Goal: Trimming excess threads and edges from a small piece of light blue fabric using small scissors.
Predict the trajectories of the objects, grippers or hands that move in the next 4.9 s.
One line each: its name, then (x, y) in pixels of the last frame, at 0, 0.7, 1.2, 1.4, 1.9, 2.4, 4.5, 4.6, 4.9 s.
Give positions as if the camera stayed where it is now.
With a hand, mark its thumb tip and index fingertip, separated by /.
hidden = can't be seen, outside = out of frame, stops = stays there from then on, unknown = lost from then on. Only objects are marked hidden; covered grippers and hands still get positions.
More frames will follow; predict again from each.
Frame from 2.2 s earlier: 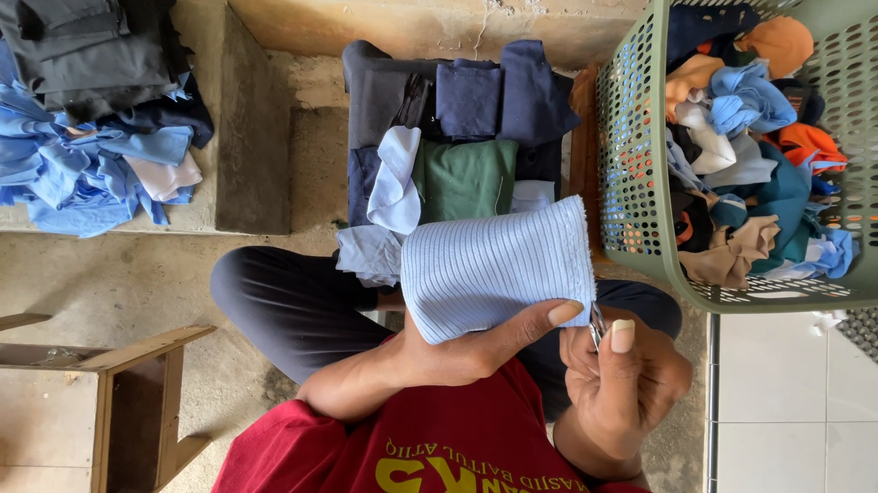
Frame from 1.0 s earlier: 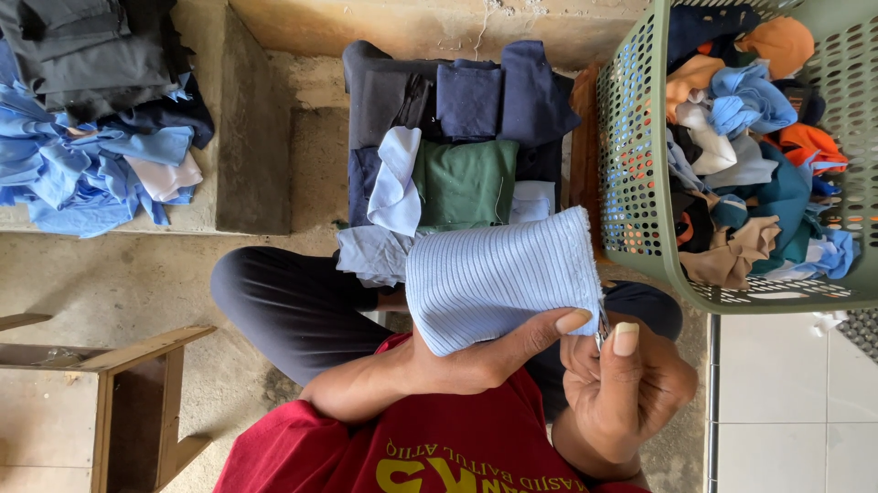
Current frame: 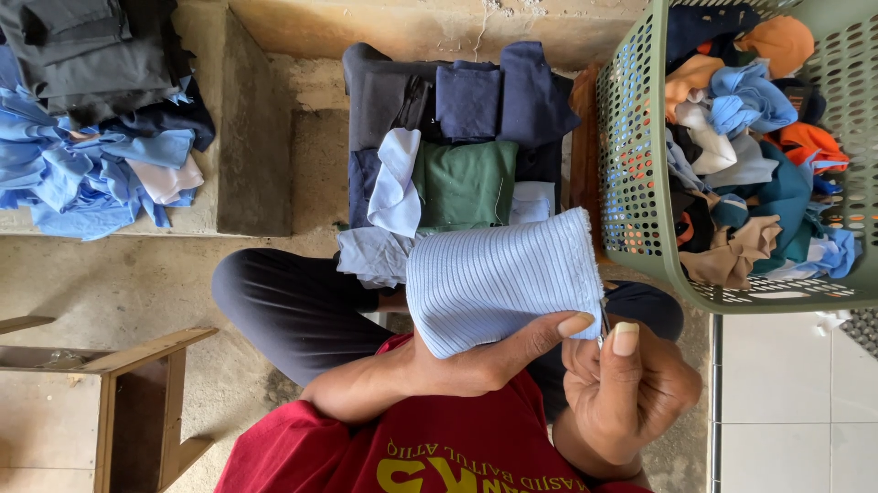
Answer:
light blue striped fabric piece: (503, 282) (501, 277) (494, 272) (494, 272) (501, 276) (509, 281) (508, 280) (504, 275) (491, 254)
small metal thread snips: (604, 329) (601, 339) (599, 323) (596, 323) (599, 325) (603, 327) (611, 345) (611, 350) (604, 356)
left hand: (573, 327)/(590, 311) (576, 323)/(589, 316) (562, 315)/(555, 301) (567, 313)/(555, 317) (574, 318)/(592, 302) (579, 324)/(556, 334) (540, 311)/(563, 320) (560, 319)/(551, 327) (543, 309)/(531, 283)
right hand: (622, 332)/(594, 377) (622, 340)/(598, 387) (619, 335)/(592, 383) (618, 337)/(591, 381) (621, 331)/(588, 376) (621, 329)/(590, 375) (585, 339)/(585, 369) (577, 327)/(576, 363) (567, 336)/(575, 365)

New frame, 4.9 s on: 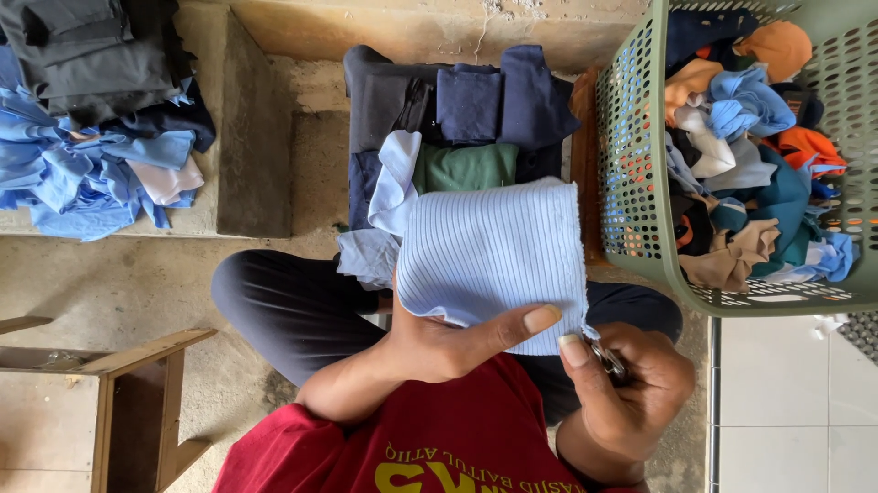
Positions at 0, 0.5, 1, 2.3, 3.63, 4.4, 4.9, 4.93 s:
light blue striped fabric piece: (494, 257) (479, 244) (487, 245) (488, 252) (503, 266) (506, 275) stops
small metal thread snips: (606, 359) (628, 302) (591, 332) (587, 336) (602, 325) (608, 330) stops
left hand: (545, 312)/(534, 286) (546, 293)/(529, 271) (550, 302)/(547, 288) (551, 311)/(550, 306) (573, 317)/(560, 304) (544, 329)/(562, 315) (568, 333)/(573, 307) (562, 340)/(573, 309)
right hand: (569, 339)/(577, 368) (635, 325)/(602, 329) (614, 343)/(589, 372) (607, 345)/(573, 327) (612, 331)/(592, 380) (622, 335)/(596, 384) stops

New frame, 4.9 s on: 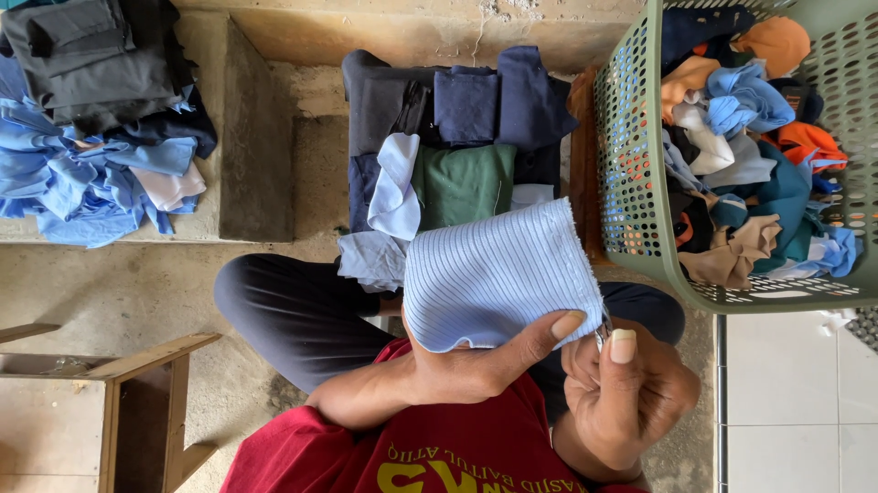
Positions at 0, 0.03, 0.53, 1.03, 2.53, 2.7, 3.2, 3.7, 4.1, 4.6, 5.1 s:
left hand: (565, 332)/(569, 306) (559, 339)/(570, 308) (572, 334)/(575, 316) (562, 335)/(566, 305) (571, 333)/(572, 314) (514, 317)/(556, 325) (514, 316)/(561, 330) (560, 343)/(571, 312) (568, 334)/(577, 299) (569, 328)/(568, 311) (567, 312)/(549, 311)
right hand: (616, 338)/(590, 384) (617, 339)/(591, 385) (616, 337)/(590, 385) (616, 338)/(594, 386) (621, 348)/(603, 396) (618, 343)/(600, 393) (616, 339)/(598, 390) (614, 336)/(598, 388) (615, 333)/(596, 386) (612, 333)/(601, 388) (610, 322)/(593, 378)

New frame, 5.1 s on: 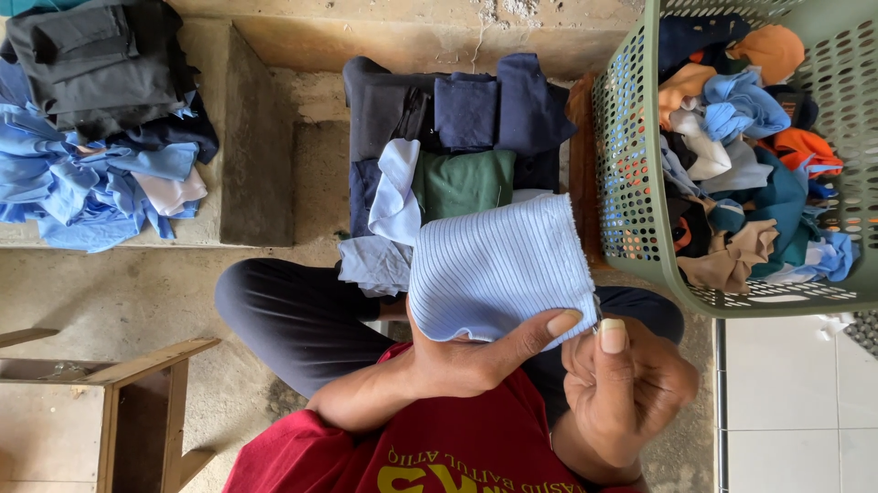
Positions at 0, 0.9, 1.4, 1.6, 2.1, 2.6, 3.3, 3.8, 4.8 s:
light blue striped fabric piece: (501, 268) (473, 171) (494, 165) (497, 200) (480, 175) (474, 164) (476, 191) (496, 231) (481, 231)
small metal thread snips: (598, 322) (631, 272) (657, 237) (645, 249) (639, 240) (629, 256) (637, 241) (662, 250) (676, 279)
left hand: (568, 317)/(551, 316) (506, 223)/(498, 186) (499, 239)/(508, 181) (503, 250)/(522, 199) (517, 200)/(508, 162) (501, 183)/(501, 169) (521, 237)/(521, 187) (519, 239)/(539, 196) (537, 261)/(529, 238)
right hand: (611, 327)/(594, 382) (561, 250)/(575, 261) (535, 230)/(607, 256) (535, 252)/(607, 269) (578, 231)/(611, 270) (591, 248)/(602, 287) (524, 235)/(595, 276) (544, 229)/(608, 281) (576, 251)/(618, 304)

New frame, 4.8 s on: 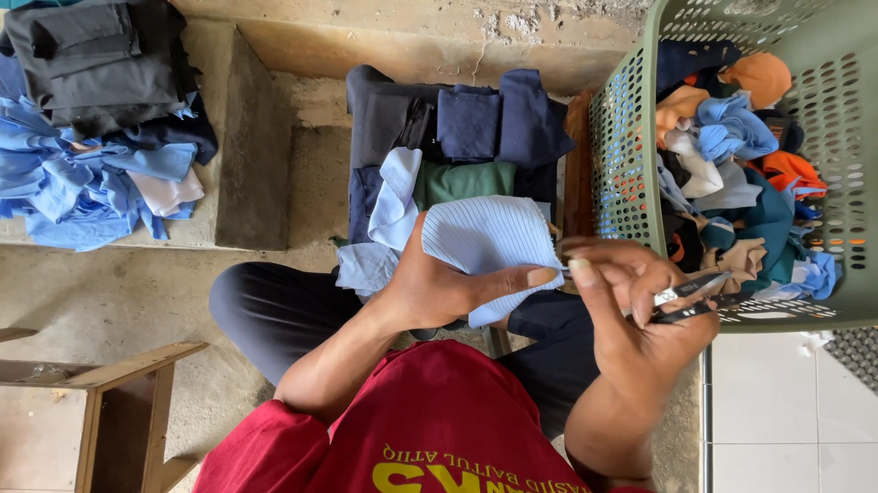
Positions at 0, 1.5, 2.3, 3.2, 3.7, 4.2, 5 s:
light blue striped fabric piece: (494, 246) (493, 266) (491, 267) (493, 269) (492, 270) (496, 273) (497, 276)
small metal thread snips: (682, 299) (586, 336) (588, 339) stops
left hand: (549, 278)/(540, 254) (553, 312)/(552, 270) (557, 316)/(553, 305) (556, 318)/(548, 292) (554, 319)/(553, 252) (560, 323)/(558, 282) (559, 327)/(556, 305)
right hand: (584, 268)/(625, 321) (613, 329)/(566, 353) (615, 331)/(566, 358) (615, 334)/(569, 355) (613, 332)/(571, 361) (620, 338)/(576, 361) (615, 332)/(574, 358)

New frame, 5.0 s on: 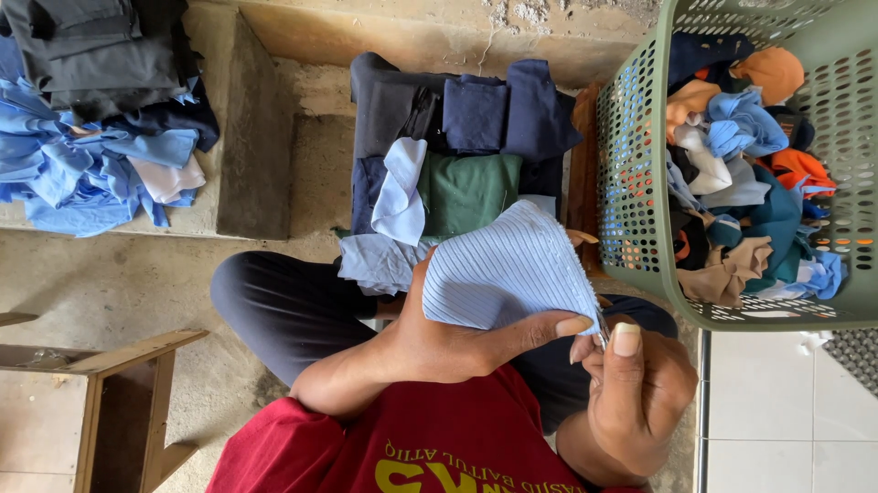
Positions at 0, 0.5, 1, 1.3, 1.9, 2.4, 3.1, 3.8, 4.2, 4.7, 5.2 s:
small metal thread snips: (604, 334) (603, 333) (600, 336) (603, 345) (598, 337) (600, 335) (600, 333) (614, 347) (643, 344) (630, 352) (598, 339)
left hand: (574, 324)/(570, 302) (571, 324)/(572, 258) (574, 330)/(573, 250) (569, 327)/(569, 242) (572, 322)/(573, 254) (572, 329)/(568, 276) (576, 332)/(573, 250) (572, 322)/(570, 253) (571, 323)/(585, 283) (558, 314)/(570, 220) (558, 310)/(560, 217)
right hand: (626, 330)/(583, 355) (626, 330)/(584, 358) (626, 334)/(585, 366) (625, 341)/(579, 360) (623, 336)/(584, 362) (625, 333)/(584, 367) (626, 332)/(586, 367) (584, 353)/(579, 359) (571, 323)/(596, 312) (562, 328)/(581, 344) (624, 340)/(607, 382)

